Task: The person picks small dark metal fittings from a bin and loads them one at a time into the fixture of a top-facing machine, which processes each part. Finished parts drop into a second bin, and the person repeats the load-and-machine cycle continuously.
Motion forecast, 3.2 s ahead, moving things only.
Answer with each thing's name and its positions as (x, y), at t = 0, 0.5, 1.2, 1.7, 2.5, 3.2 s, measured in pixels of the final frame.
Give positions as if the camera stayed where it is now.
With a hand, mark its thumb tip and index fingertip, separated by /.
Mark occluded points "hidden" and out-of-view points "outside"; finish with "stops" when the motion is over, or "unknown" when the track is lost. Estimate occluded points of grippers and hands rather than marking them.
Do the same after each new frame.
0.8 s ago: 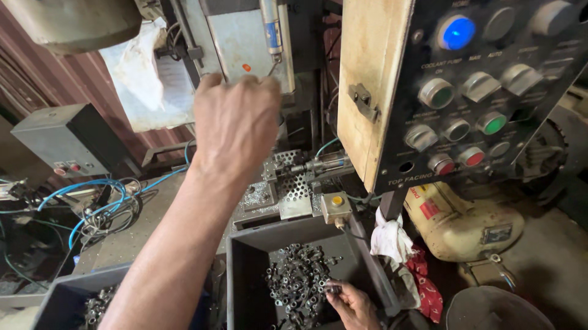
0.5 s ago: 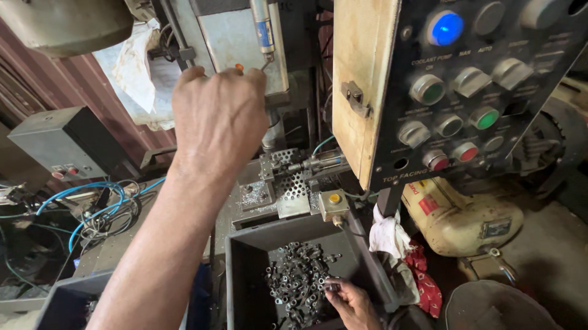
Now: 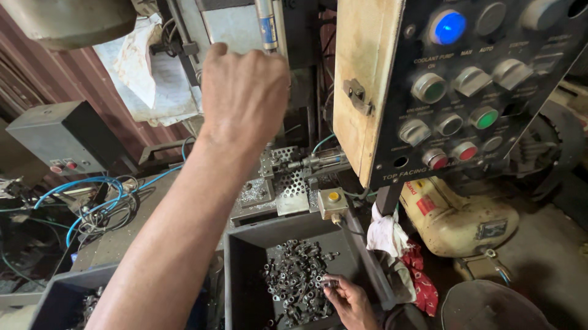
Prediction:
small dark metal fitting: (329, 283) (328, 291) (325, 254) (291, 188) (295, 173) (291, 166)
thin metal rod tool: (266, 62) (265, 61) (262, 288) (274, 286) stops
left hand: (258, 76)/(261, 89) (245, 86)/(248, 80) (249, 315)/(250, 297) (270, 324)/(267, 302) (271, 328)/(268, 301) outside/(267, 302)
right hand: (327, 291)/(326, 279) (323, 297)/(325, 286) (333, 261)/(331, 251) (293, 177)/(294, 177) (298, 167)/(299, 166) (337, 204)/(339, 190)

